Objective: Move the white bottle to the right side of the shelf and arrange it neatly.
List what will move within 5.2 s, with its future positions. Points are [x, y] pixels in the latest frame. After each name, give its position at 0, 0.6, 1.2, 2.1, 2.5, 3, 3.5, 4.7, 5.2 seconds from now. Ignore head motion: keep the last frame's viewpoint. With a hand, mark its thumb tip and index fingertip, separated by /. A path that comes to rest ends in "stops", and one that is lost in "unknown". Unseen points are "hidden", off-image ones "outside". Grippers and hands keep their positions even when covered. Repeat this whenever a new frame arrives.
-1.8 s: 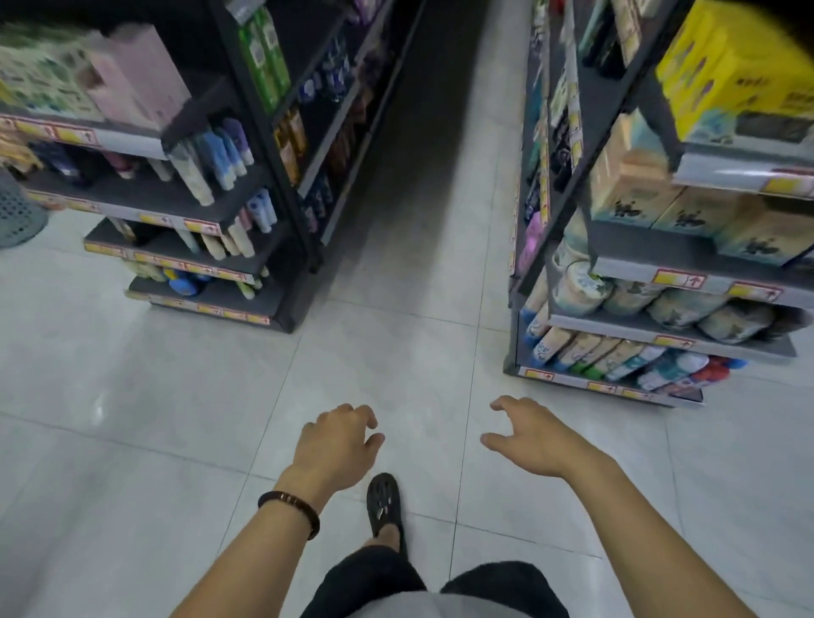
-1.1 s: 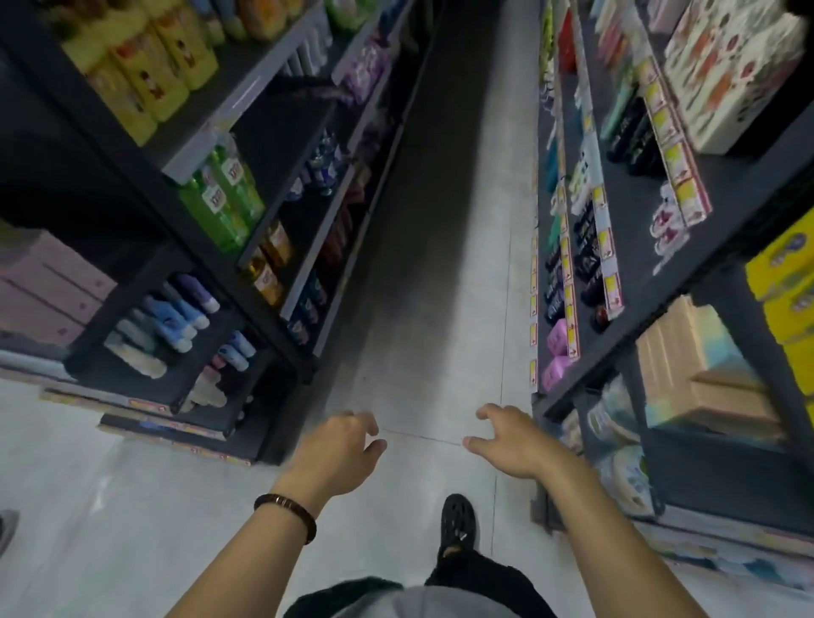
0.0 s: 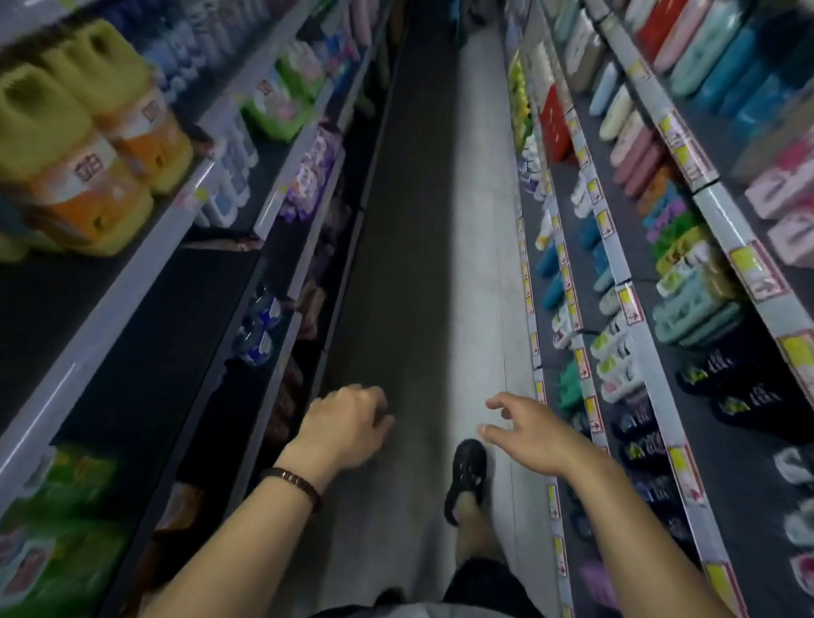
left hand: [395, 419]/[384, 413] [418, 194]/[409, 198] [363, 70]/[357, 75] outside outside outside outside outside outside
right hand: [479, 428]/[486, 403] [478, 190]/[479, 189] [394, 78]/[396, 78] outside outside outside outside outside outside

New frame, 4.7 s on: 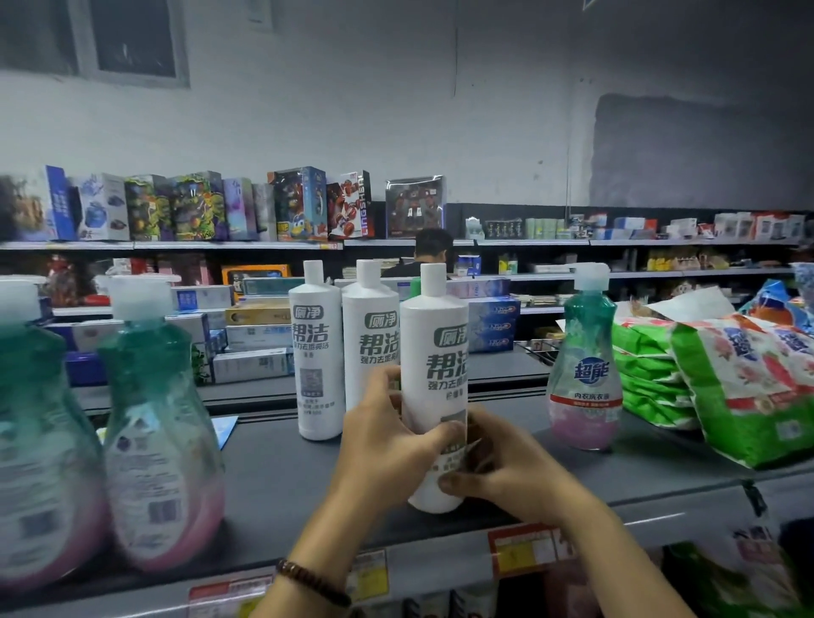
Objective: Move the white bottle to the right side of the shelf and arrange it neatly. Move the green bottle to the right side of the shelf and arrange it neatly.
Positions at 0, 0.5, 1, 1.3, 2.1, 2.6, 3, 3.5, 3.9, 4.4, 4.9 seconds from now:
white toilet cleaner bottle: [434, 386] [385, 385] stops
green and pink pump bottle: [159, 433] [159, 433] [159, 433] [159, 433] [181, 420] [220, 408] [223, 408] [245, 409] [255, 406] [352, 374] [536, 354]
left hand: [459, 429]/[419, 379] [392, 442]/[361, 377] [384, 441]/[351, 382] [311, 512]/[311, 482] [114, 543]/[96, 486] [180, 486]/[152, 429] [213, 433]/[179, 434] [192, 481]/[181, 441] [187, 488]/[196, 424] [282, 466]/[261, 373] [565, 427]/[540, 345]
right hand: [439, 482]/[436, 429] [370, 479]/[396, 437] [368, 477]/[389, 434] [373, 478]/[389, 458] [136, 508]/[188, 460] [162, 498]/[218, 460] [212, 517]/[213, 494] [247, 463]/[237, 426] [233, 458]/[224, 416] [334, 453]/[331, 389] [581, 455]/[585, 385]

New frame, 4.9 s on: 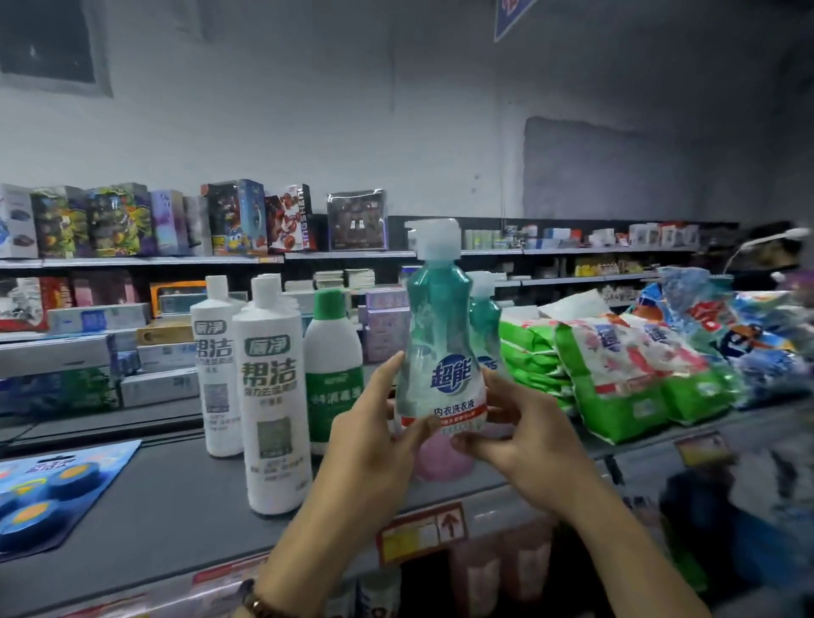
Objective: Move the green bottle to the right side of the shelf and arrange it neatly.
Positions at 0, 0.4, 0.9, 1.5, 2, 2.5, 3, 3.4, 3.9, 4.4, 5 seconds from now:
green and pink pump bottle: [441, 357] [522, 358] [538, 372] stops
left hand: [432, 419]/[411, 347] [516, 405]/[498, 354] [532, 417]/[510, 375] [521, 417]/[512, 395] [369, 480]/[356, 469] outside outside outside outside outside outside
right hand: [449, 443]/[451, 380] [531, 428]/[528, 366] [533, 438]/[545, 377] [535, 440]/[555, 396] [396, 476]/[401, 462] [26, 573]/[71, 520] outside outside outside outside outside

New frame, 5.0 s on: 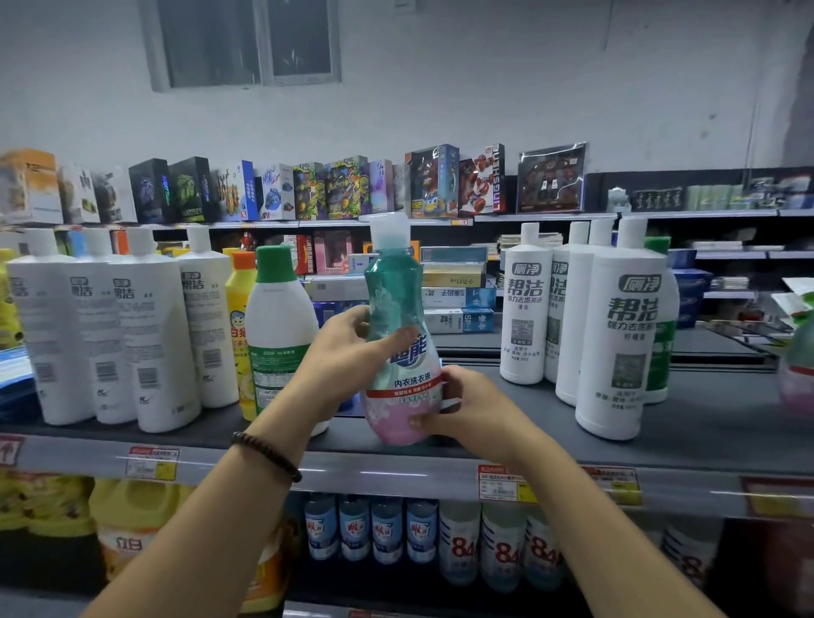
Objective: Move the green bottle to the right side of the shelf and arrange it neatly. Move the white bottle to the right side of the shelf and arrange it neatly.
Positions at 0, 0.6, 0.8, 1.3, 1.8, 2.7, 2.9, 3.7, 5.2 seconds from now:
green and pink pump bottle: [399, 338] [599, 278] [727, 268] outside outside outside stops
white and green 84 disinfectant bottle: [281, 334] [281, 334] [281, 334] [281, 334] [281, 334] [281, 334] [281, 334] [281, 334] [360, 344]
left hand: [417, 326]/[406, 321] [637, 271]/[617, 260] [788, 258]/[753, 246] outside outside outside outside/[810, 349] [400, 434]/[392, 413] [337, 385]/[321, 360]
right hand: [412, 422]/[409, 394] [604, 395]/[601, 366] [723, 394]/[721, 364] outside outside outside outside [458, 453]/[463, 424] [346, 421]/[365, 389]

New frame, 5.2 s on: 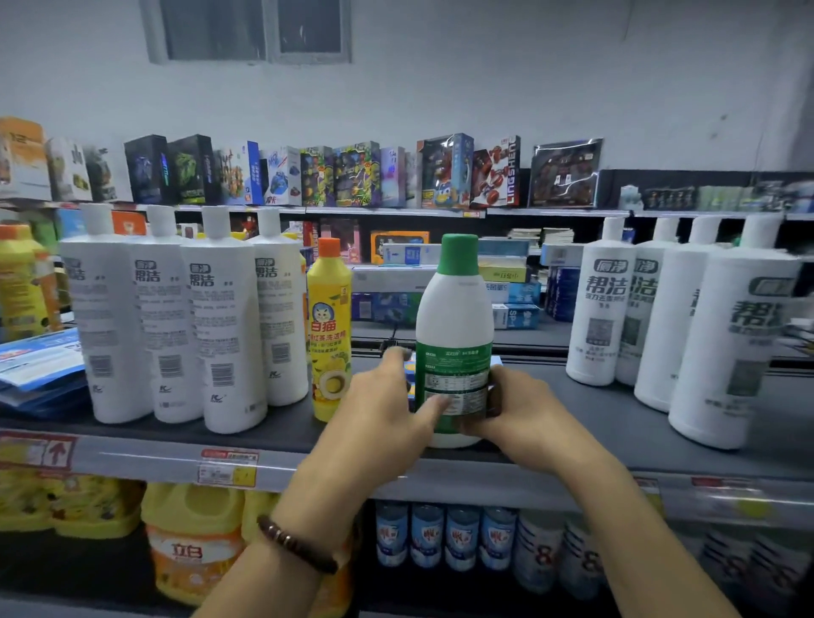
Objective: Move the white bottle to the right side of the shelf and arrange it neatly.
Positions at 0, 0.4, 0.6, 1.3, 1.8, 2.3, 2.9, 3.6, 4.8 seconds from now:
white and green 84 disinfectant bottle: [454, 342] [453, 338] [443, 343] [445, 340] [573, 323] outside outside [785, 339] [793, 334]
left hand: [446, 388]/[421, 360] [506, 325]/[431, 310] [476, 323]/[436, 307] [459, 310]/[444, 287] [587, 287]/[570, 269] outside outside [770, 401]/[718, 339] [460, 402]/[459, 399]
right hand: [447, 426]/[459, 390] [425, 413]/[468, 397] [440, 426]/[463, 405] [414, 426]/[460, 402] [532, 414]/[586, 386] [759, 440]/outside outside [764, 415]/[807, 400] [514, 403]/[510, 396]

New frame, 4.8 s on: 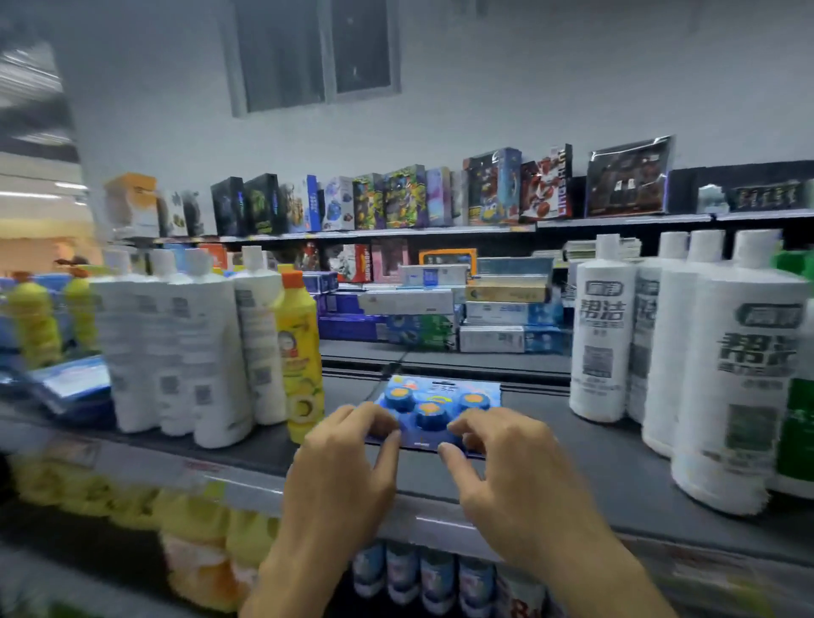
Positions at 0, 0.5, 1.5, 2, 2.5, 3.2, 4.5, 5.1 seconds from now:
white toilet cleaner bottle: [212, 354] [212, 354] [220, 353] [226, 353] [221, 349] [383, 305] [617, 348] [620, 348]
left hand: [397, 435]/[394, 431] [178, 380]/[172, 363] [230, 369]/[210, 361] [219, 365]/[212, 346] [218, 349]/[205, 332] [382, 314]/[371, 291] [639, 399]/[609, 348] [642, 392]/[608, 350]
right hand: [437, 441]/[446, 432] [205, 421]/[227, 398] [215, 412]/[217, 397] [197, 418]/[232, 379] [193, 433]/[236, 399] [348, 421]/[390, 385] [577, 447]/[593, 428] [573, 442]/[603, 430]

